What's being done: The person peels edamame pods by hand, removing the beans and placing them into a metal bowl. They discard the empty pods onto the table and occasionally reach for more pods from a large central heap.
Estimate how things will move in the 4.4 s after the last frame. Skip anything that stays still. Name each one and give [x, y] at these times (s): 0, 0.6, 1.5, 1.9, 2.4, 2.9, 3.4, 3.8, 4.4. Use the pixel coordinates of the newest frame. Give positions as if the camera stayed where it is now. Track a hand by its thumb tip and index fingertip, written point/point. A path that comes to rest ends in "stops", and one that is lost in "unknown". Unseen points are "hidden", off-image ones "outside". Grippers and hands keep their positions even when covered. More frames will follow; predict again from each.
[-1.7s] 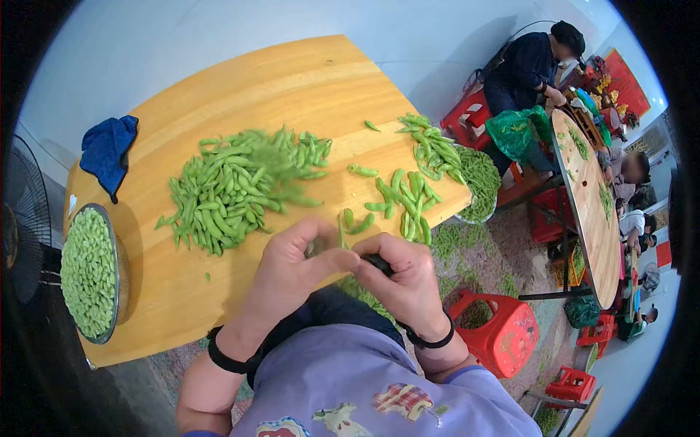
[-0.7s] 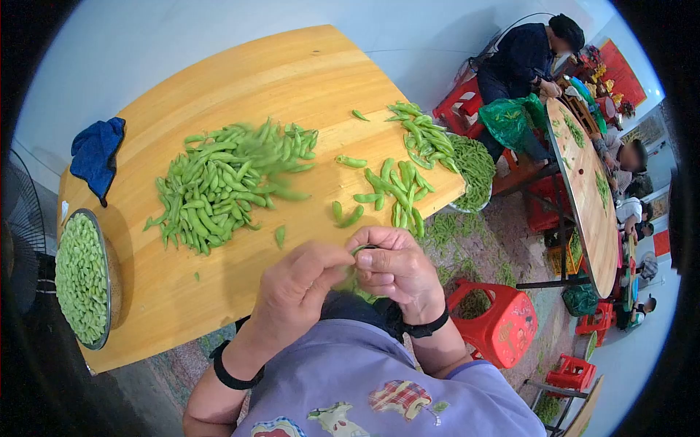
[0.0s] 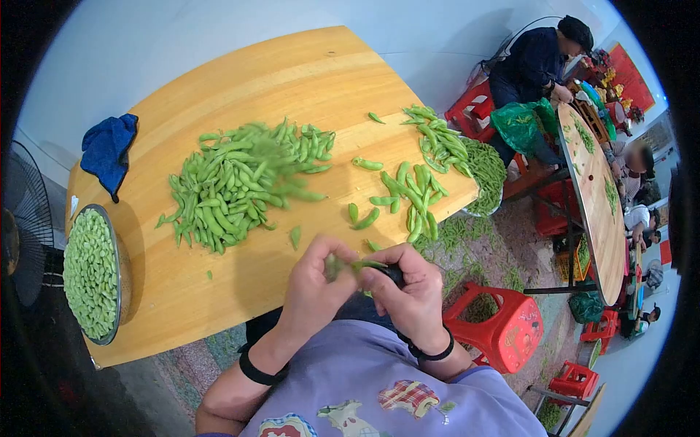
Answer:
small black peeling tool: [390, 274] [436, 267] [355, 229] [361, 242] [370, 254] [370, 251] [369, 248] [357, 236] [340, 220]
green edamame pod: hidden hidden [328, 215] [334, 219] [344, 255] [325, 247] [329, 233] [323, 224] [304, 225]
left hand: [348, 271]/[347, 258] [313, 199]/[309, 188] [325, 193]/[317, 184] [336, 210]/[326, 197] [335, 227]/[336, 222] [319, 222]/[317, 222] [331, 229]/[327, 227] [313, 224]/[318, 220] [301, 231]/[295, 207]
right hand: [367, 272]/[369, 266] [415, 275]/[419, 227] [337, 239]/[335, 222] [340, 249]/[343, 237] [359, 267]/[350, 263] [334, 256]/[337, 250] [340, 255]/[337, 260] [344, 224]/[338, 231] [319, 224]/[311, 209]

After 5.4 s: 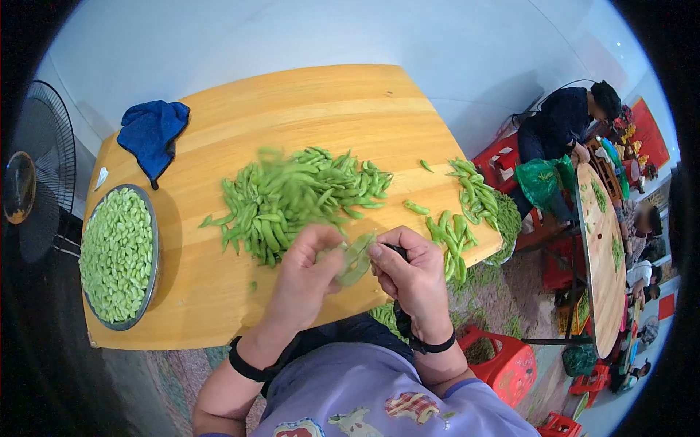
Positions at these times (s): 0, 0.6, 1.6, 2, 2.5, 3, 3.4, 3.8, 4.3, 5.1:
small black peeling tool: [395, 252] [374, 276] hidden hidden [444, 311] [423, 270] [420, 265] [424, 274] [434, 285] [430, 289]
green edamame pod: [357, 259] [346, 266] [483, 281] hidden hidden hidden hidden hidden hidden hidden
green edamame pod: hidden hidden hidden hidden hidden [376, 228] [400, 263] [406, 269] [409, 277] [410, 270]
left hand: [342, 250]/[342, 242] [339, 263]/[344, 257] [90, 224]/[94, 212] [76, 230]/[78, 205] [347, 234]/[356, 230] [375, 214]/[373, 214] [399, 245]/[397, 244] [411, 255]/[406, 254] [415, 276]/[409, 270] [405, 272]/[406, 271]
right hand: [374, 245]/[373, 251] [349, 266]/[355, 268] [508, 273]/[503, 266] [544, 281]/[535, 274] [431, 318]/[430, 312] [411, 276]/[407, 267] [406, 271]/[404, 257] [407, 279]/[410, 265] [415, 287]/[413, 283] [415, 289]/[422, 277]

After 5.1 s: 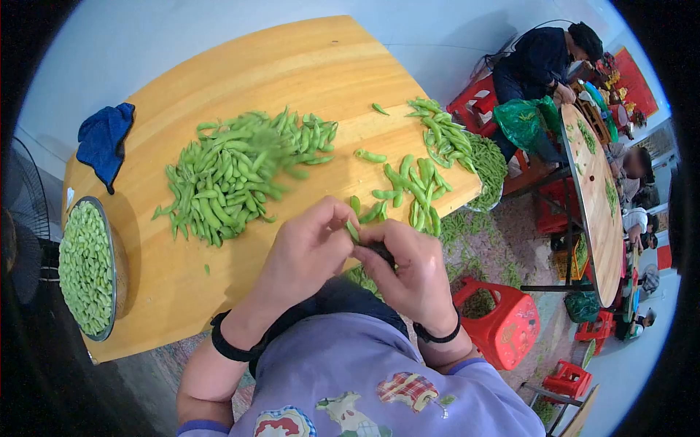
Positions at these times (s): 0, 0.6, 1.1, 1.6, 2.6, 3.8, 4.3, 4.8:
small black peeling tool: [378, 252] [384, 244] [385, 243] [380, 239] [396, 244] [396, 244] [402, 256] [396, 271]
green edamame pod: [352, 231] [358, 239] [348, 231] [353, 235] [358, 237] [360, 244] [366, 247] [359, 270]
left hand: [347, 233]/[350, 232] [349, 257]/[355, 264] [334, 248]/[331, 257] [339, 250]/[330, 250] [353, 251]/[348, 260] [359, 255]/[356, 257] [357, 255]/[366, 246] [341, 268]/[357, 261]
right hand: [360, 254]/[367, 238] [366, 254]/[362, 245] [363, 254]/[358, 244] [359, 249]/[359, 237] [376, 257]/[373, 249] [380, 256]/[382, 251] [382, 264]/[383, 255] [380, 277]/[382, 264]

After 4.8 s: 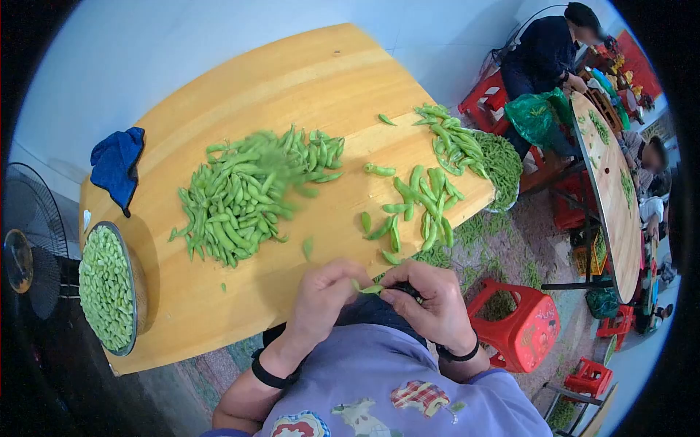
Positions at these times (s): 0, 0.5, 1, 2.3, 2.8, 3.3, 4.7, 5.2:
small black peeling tool: [404, 290] [430, 289] [388, 250] hidden hidden hidden [411, 277] [397, 283]
left hand: [352, 285]/[367, 279] [317, 195]/[314, 186] [352, 218]/[349, 218] unknown
right hand: [388, 296]/[390, 284] [421, 294]/[416, 288] [371, 262]/[374, 242] unknown

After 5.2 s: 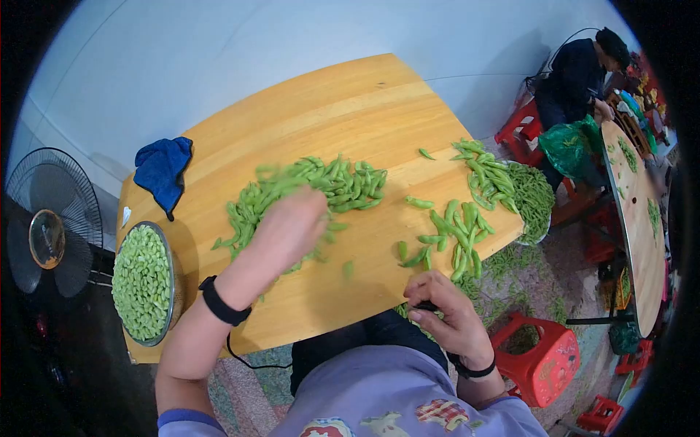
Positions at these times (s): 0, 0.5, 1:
small black peeling tool: [425, 307] [408, 250] [425, 285]
left hand: [313, 220]/[312, 219] [337, 225]/[344, 227] [350, 258]/[340, 252]
right hand: [414, 309]/[415, 299] [396, 258]/[392, 252] [412, 288]/[409, 284]

